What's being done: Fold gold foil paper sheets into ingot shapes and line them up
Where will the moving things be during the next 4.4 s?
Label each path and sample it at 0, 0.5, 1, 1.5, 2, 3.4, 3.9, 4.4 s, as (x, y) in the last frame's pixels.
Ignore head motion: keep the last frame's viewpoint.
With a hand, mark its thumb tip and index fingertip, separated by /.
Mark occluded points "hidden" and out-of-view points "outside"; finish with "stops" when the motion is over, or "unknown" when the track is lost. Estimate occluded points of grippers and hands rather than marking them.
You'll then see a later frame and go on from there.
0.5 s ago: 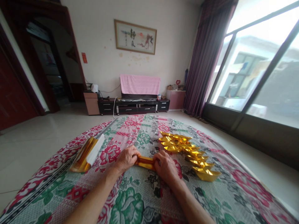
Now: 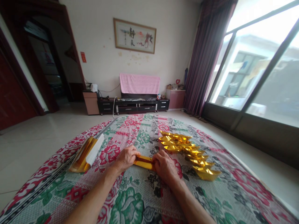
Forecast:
right hand: (158, 162)/(153, 162) (158, 162)/(153, 162) (159, 162)/(153, 161) (160, 162)/(154, 161) (160, 161)/(153, 161) (150, 160)/(147, 161) stops

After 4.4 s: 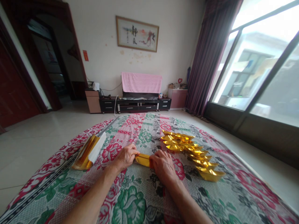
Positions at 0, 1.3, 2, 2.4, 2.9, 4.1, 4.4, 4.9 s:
gold foil paper sheet with white backing: (143, 161) (143, 161) (143, 160) (145, 160) (146, 161) (151, 162) stops
left hand: (134, 153)/(141, 154) (137, 152)/(140, 154) (137, 152)/(140, 154) (139, 152)/(142, 156) (141, 154)/(141, 159) (143, 158)/(144, 162) stops
right hand: (152, 159)/(150, 161) (152, 159)/(150, 161) (152, 159)/(150, 161) (152, 159)/(150, 161) (152, 159)/(151, 161) (163, 160)/(158, 160) (163, 160)/(160, 163) (160, 159)/(158, 159)

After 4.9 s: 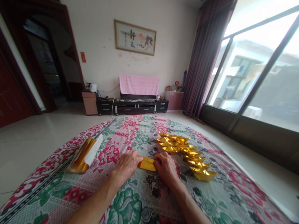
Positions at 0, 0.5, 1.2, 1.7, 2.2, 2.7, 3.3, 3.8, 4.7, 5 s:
gold foil paper sheet with white backing: (147, 164) (145, 164) (142, 164) (144, 164) (147, 164) (143, 163) (144, 165) (141, 162) (144, 162) (142, 152)
left hand: (139, 159)/(140, 163) (139, 159)/(141, 162) (138, 160)/(141, 162) (137, 160)/(141, 162) (137, 160)/(140, 164) (137, 159)/(140, 163) (143, 155)/(141, 151) (137, 152)/(138, 146) (135, 160)/(140, 156) (137, 156)/(139, 153)
right hand: (156, 160)/(154, 161) (152, 162)/(150, 163) (148, 165)/(147, 163) (150, 164)/(149, 163) (162, 164)/(159, 165) (149, 166)/(146, 167) (149, 166)/(145, 165) (149, 167)/(146, 167) (152, 168)/(150, 155) (155, 162)/(155, 151)

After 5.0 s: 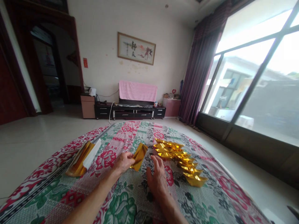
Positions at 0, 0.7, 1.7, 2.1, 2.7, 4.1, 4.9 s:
gold foil paper sheet with white backing: (139, 157) (142, 157) (142, 155) (139, 157) (138, 160) (142, 171) (145, 169)
left hand: (133, 161)/(136, 158) (140, 164)/(140, 162) (139, 161)/(144, 161) unknown
right hand: (151, 167)/(151, 156) (145, 167)/(147, 154) (141, 172)/(142, 157) (139, 174)/(137, 162) (142, 171)/(137, 164) (151, 160)/(150, 159) (159, 169)/(152, 165)

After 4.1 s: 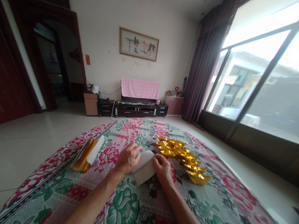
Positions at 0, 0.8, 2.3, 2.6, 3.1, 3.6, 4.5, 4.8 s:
gold foil paper sheet with white backing: (144, 167) (148, 166) (146, 163) (147, 163) (146, 163) (146, 162) (147, 163) (144, 161)
left hand: (140, 155)/(143, 149) (144, 166)/(147, 169) (142, 165)/(147, 160) (142, 166)/(145, 168) (142, 167)/(144, 168) (140, 171)/(143, 169) stops
right hand: (154, 158)/(153, 157) (162, 166)/(155, 162) (156, 161)/(155, 156) (157, 163)/(155, 156) (155, 162)/(152, 163) (149, 166)/(153, 167) (159, 161)/(156, 158) (146, 167)/(145, 167)

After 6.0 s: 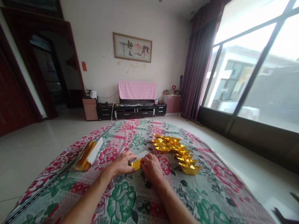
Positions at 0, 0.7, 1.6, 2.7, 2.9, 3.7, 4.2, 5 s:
left hand: (133, 169)/(137, 159) (133, 169)/(137, 167) (131, 167)/(136, 164) (131, 170)/(135, 168) (132, 171)/(136, 167) (133, 167)/(135, 166) (132, 166)/(134, 167) (133, 163)/(133, 166)
right hand: (143, 163)/(142, 164) (144, 165)/(142, 166) (144, 169)/(140, 166) (141, 166)/(139, 167) (141, 165)/(139, 167) (141, 164)/(141, 167) (143, 166)/(142, 167) (140, 163)/(140, 167)

